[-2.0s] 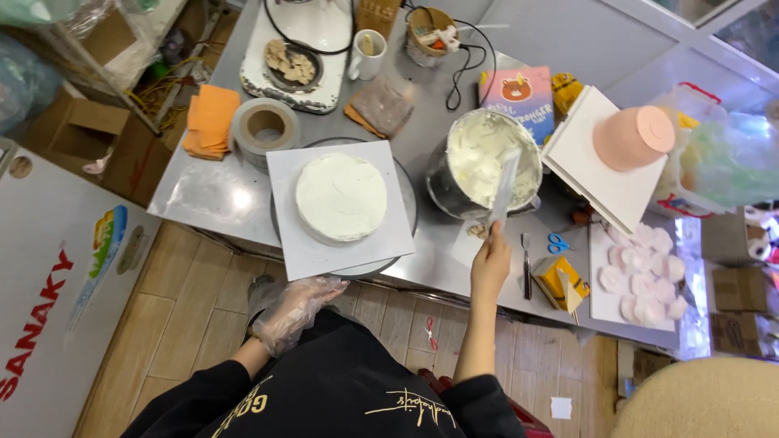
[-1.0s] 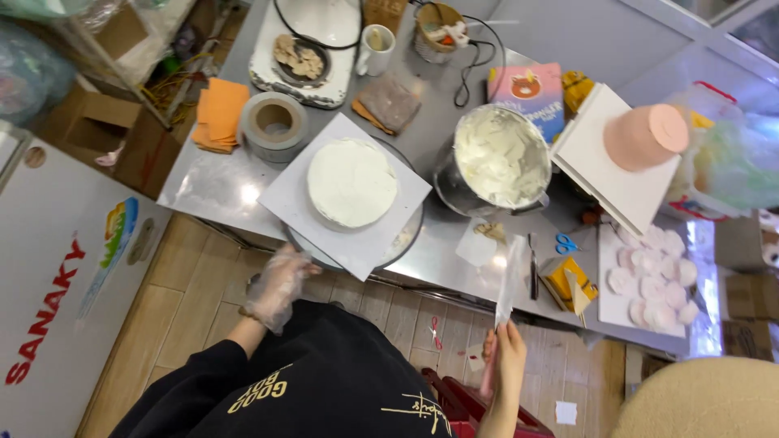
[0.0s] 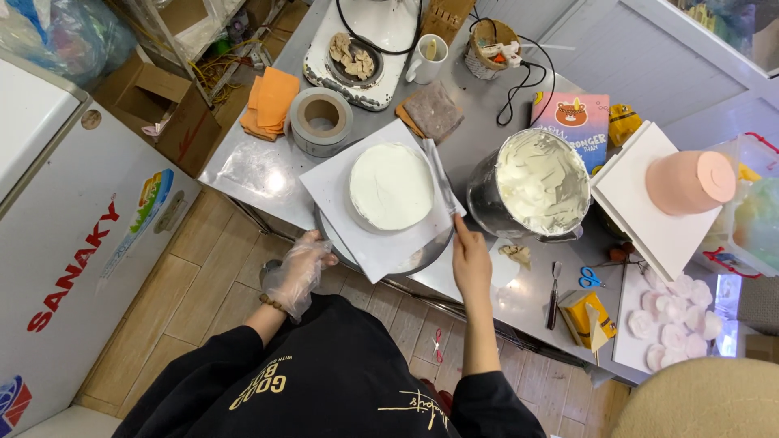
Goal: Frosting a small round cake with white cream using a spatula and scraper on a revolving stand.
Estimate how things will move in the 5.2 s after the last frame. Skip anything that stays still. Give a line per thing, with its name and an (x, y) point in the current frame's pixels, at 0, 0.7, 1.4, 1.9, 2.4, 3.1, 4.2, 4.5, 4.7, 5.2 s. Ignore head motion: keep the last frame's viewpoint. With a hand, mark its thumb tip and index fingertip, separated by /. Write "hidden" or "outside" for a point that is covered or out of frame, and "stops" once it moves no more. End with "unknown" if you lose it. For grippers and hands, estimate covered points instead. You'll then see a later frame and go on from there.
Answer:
pink-handled icing spatula: (454, 209) (456, 203) (426, 223) (431, 230) (432, 232) (449, 223) (546, 223) (519, 285) (533, 281) (518, 272)
left hand: (332, 243)/(329, 233) (288, 213)/(316, 222) (277, 202)/(315, 218) (271, 203)/(311, 216) (271, 204)/(312, 219) (273, 207)/(314, 220) (295, 208)/(325, 229) (298, 208)/(331, 209) (279, 206)/(323, 211) (273, 209)/(311, 213)
right hand: (455, 242)/(453, 218) (461, 231)/(459, 208) (442, 253)/(434, 231) (446, 258)/(438, 237) (448, 262)/(440, 242) (455, 253)/(452, 231) (524, 250)/(537, 225) (499, 317)/(512, 294) (515, 308)/(537, 292) (513, 281)/(533, 266)

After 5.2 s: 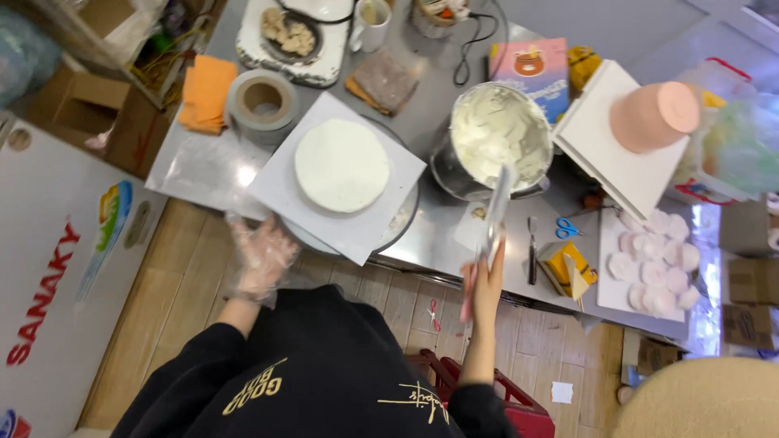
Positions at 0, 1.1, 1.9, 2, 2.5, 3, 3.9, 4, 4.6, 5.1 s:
pink-handled icing spatula: (487, 246) (410, 249) stops
white plastic scraper: (471, 229) (470, 230) (436, 218) (426, 218) (411, 235) (416, 245) (383, 249) (375, 265) (476, 199) (455, 209)
white frosted cake on square board: (341, 167) (343, 165) (351, 171) (349, 171) (347, 183) (356, 188) (346, 174) (343, 176) (344, 187) (342, 183)
left hand: (227, 217)/(271, 215) (227, 230)/(279, 231) (229, 215)/(271, 209) (237, 221)/(277, 213) (215, 228)/(277, 208) (219, 222)/(277, 212) (253, 233)/(313, 228) (241, 235)/(300, 218) (269, 260)/(292, 237) (227, 230)/(284, 225)
right hand: (485, 256)/(504, 238) (479, 234)/(497, 231) (439, 217)/(449, 211) (430, 214)/(441, 207) (413, 230)/(422, 219) (421, 240)/(427, 233) (385, 244)/(394, 232) (376, 258)/(386, 245) (468, 217)/(457, 194) (448, 238)/(463, 228)

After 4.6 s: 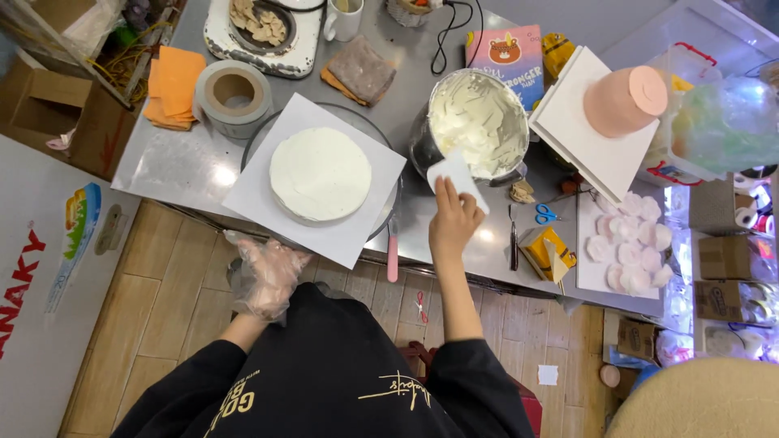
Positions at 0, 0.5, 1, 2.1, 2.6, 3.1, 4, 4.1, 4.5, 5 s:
white plastic scraper: (456, 181) (436, 193) (392, 209) (366, 223) (384, 216) (375, 218) (295, 171) (302, 194) (280, 169) (292, 156)
white frosted cake on square board: (320, 175) (317, 171) (336, 177) (323, 173) (345, 169) (326, 166) (331, 187) (326, 185) (326, 182) (326, 170)
round revolving cake stand: (323, 176) (321, 180) (322, 178) (328, 178) (327, 181) (330, 185) (327, 191) stops
left hand: (246, 256)/(269, 230) (197, 227)/(259, 218) (198, 230)/(253, 206) (244, 218)/(307, 221) (206, 219)/(257, 207) (187, 219)/(250, 201) (231, 244)/(290, 231) (225, 244)/(286, 230) (187, 226)/(253, 205) (161, 217)/(236, 207)
right hand: (449, 199)/(437, 176) (431, 222)/(445, 211) (392, 238)/(390, 228) (364, 246)/(363, 241) (377, 242)/(382, 230) (378, 247)/(382, 238) (315, 176)/(289, 171) (322, 193)/(294, 192) (303, 172)/(276, 171) (315, 163)/(287, 159)

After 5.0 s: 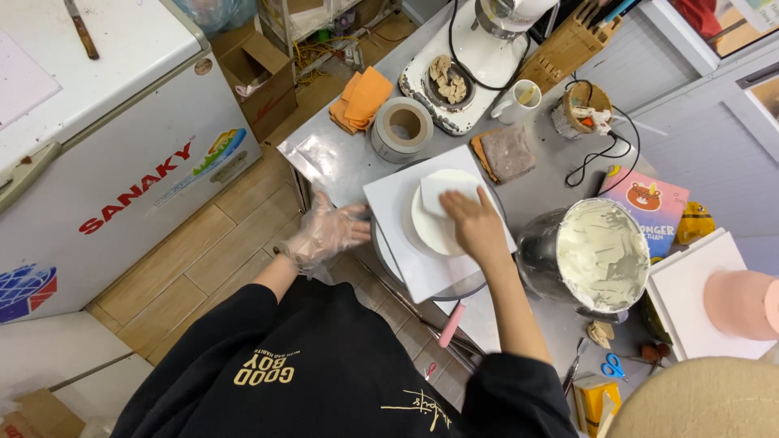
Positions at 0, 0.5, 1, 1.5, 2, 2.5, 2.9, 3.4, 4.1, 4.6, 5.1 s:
white plastic scraper: (447, 195) (459, 198) (458, 200) (453, 211) (440, 211) (693, 320) (651, 297) (636, 288) (640, 300) (602, 356) (526, 347)
white frosted cake on square board: (450, 214) (462, 215) (460, 227) (454, 237) (445, 228) (441, 212) (435, 203) (437, 206) (439, 206) (445, 216) (459, 208)
round revolving cake stand: (438, 231) (443, 232) (441, 230) (440, 229) (440, 227) (429, 216) stops
left hand: (314, 186)/(363, 205) (316, 187)/(366, 202) (336, 198)/(373, 220) (329, 204)/(372, 223) (323, 197)/(371, 216) (369, 224)/(377, 226) (365, 228)/(361, 218) (361, 227)/(365, 220) (365, 208)/(364, 208) (382, 250)/(386, 251) (378, 210)/(389, 215)
right hand: (461, 210)/(441, 195) (472, 215)/(452, 198) (473, 217)/(452, 198) (469, 228)/(448, 210) (455, 228)/(434, 210) (679, 340)/(673, 340) (651, 323)/(655, 314) (643, 324)/(645, 304) (659, 316)/(676, 314) (604, 374)/(615, 373) (530, 362)/(535, 361)

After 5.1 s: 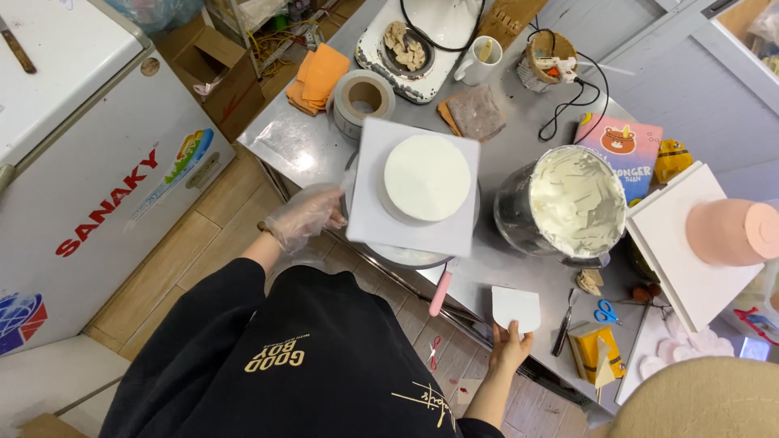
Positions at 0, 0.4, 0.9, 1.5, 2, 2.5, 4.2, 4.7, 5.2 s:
white plastic scraper: (516, 309) (500, 292) stops
white frosted cake on square board: (426, 179) (427, 181) (417, 159) (368, 62) stops
roll of clear cake collar film: (364, 101) (364, 101) (364, 101) (364, 101) (364, 101) (320, 97) (266, 131) (267, 84) (242, 37)
left hand: (342, 190)/(356, 195) (351, 221)/(352, 223) (342, 195)/(346, 198) (304, 70)/(303, 71) (328, 62)/(323, 63) (323, 81)/(320, 77) (269, 126)/(250, 119) (259, 122)/(256, 121) (329, 220)/(315, 210)
right hand: (518, 323)/(524, 321) (497, 306)/(516, 313) (422, 254)/(432, 246) (423, 240)/(426, 236) (387, 255)/(391, 251) (362, 248)/(367, 242) (417, 393)/(425, 397) (394, 360)/(404, 349) (365, 238)/(370, 233)

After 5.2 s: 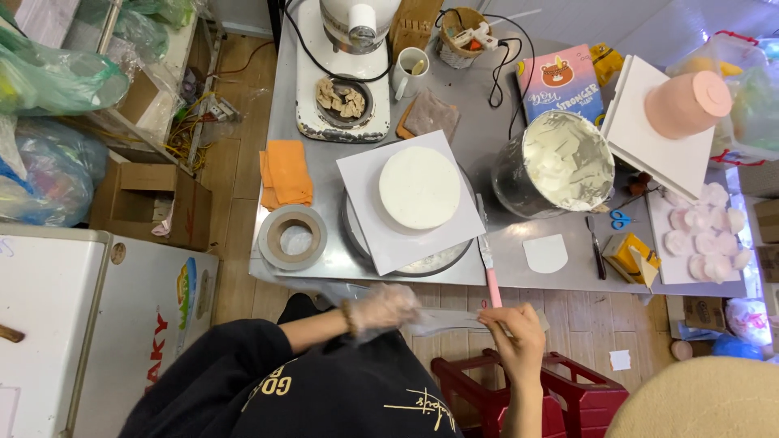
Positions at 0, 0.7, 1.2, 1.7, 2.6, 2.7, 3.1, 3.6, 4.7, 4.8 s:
white frosted cake on square board: (419, 189) (419, 189) (419, 189) (419, 189) (419, 189) (419, 189) (419, 189) (430, 215) (439, 203) (438, 197)
left hand: (426, 317)/(403, 313) (406, 308)/(383, 313) (334, 248)/(324, 246) (339, 231)/(332, 238) (358, 220)/(343, 231) (360, 218)/(347, 230) (375, 226)/(365, 235) (362, 226)/(357, 235) (378, 222)/(371, 226) (376, 222)/(367, 226)
right hand: (478, 320)/(480, 314) (476, 316)/(482, 310) (420, 270)/(431, 273) (426, 263)/(436, 266) (434, 249)/(444, 256) (438, 247)/(448, 253) (449, 255)/(468, 251) (458, 254)/(470, 245) (496, 234)/(486, 219) (505, 214)/(487, 202)

